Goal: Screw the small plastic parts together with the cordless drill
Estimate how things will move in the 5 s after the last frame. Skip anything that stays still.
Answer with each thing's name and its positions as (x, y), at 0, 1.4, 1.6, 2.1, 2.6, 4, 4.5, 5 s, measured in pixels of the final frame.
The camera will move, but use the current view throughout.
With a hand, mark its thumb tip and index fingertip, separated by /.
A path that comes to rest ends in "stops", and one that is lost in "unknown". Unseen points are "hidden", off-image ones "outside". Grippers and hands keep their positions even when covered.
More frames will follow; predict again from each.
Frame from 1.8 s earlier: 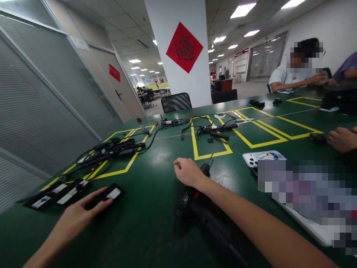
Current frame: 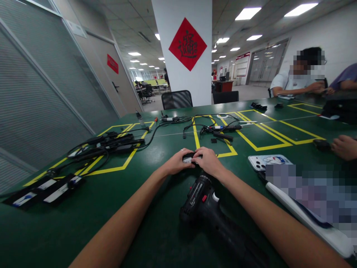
black and red cordless drill: (211, 212) (211, 212) (204, 205) (234, 184) (236, 196) (226, 196) stops
left hand: (195, 167)/(196, 155) (193, 162)/(193, 154) (192, 162)/(192, 154) stops
right hand: (192, 158)/(192, 154) (200, 224)/(199, 192) (209, 227)/(204, 187) (221, 182)/(222, 193) (221, 194)/(218, 197) (214, 199)/(217, 215) (214, 201)/(209, 190) (212, 201)/(214, 211)

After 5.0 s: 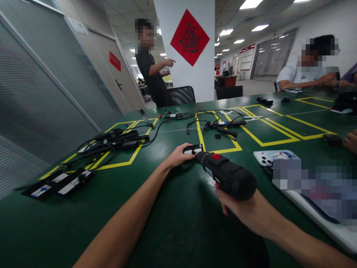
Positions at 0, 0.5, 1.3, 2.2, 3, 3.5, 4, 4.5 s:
black and red cordless drill: (233, 188) (239, 186) stops
right hand: (218, 194)/(221, 204) (225, 185)/(222, 191) (224, 188)/(223, 196) (224, 186)/(221, 188) (224, 185)/(222, 192) (224, 185)/(221, 189) (224, 185)/(224, 194) (223, 185)/(225, 195)

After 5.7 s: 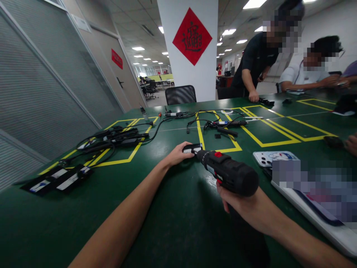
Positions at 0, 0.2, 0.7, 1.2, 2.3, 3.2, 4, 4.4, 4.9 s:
right hand: (220, 189)/(226, 206) (220, 188)/(228, 207) (221, 187)/(230, 207) (220, 189)/(228, 206) (220, 187)/(228, 207) (222, 187)/(222, 193) (222, 188)/(224, 196) (222, 187)/(227, 202) (222, 189)/(224, 196)

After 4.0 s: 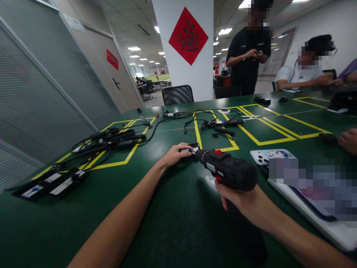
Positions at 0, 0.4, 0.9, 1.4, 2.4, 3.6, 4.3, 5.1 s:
right hand: (219, 188)/(220, 196) (218, 187)/(224, 201) (219, 189)/(220, 196) (219, 188)/(220, 196) (218, 187)/(225, 204) stops

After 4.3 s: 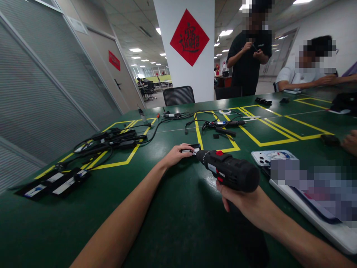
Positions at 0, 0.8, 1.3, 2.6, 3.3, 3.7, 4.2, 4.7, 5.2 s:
right hand: (219, 188)/(226, 203) (220, 188)/(225, 203) (220, 188)/(222, 197) (219, 186)/(223, 201) (219, 186)/(226, 205) (220, 188)/(226, 204) (220, 187)/(226, 203) (221, 194)/(226, 207) (220, 191)/(218, 197)

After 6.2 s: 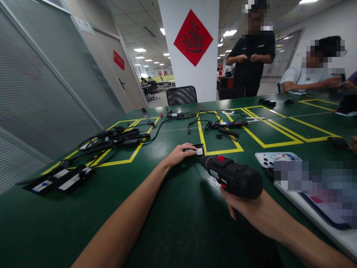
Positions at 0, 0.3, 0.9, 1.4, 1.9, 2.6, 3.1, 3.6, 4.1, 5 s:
right hand: (225, 195)/(230, 209) (224, 193)/(230, 207) (224, 194)/(229, 204) (223, 193)/(230, 207) (224, 193)/(231, 209) (224, 193)/(229, 207) (224, 195)/(232, 212) (224, 194)/(229, 207) (226, 194)/(231, 207) (224, 194)/(235, 216)

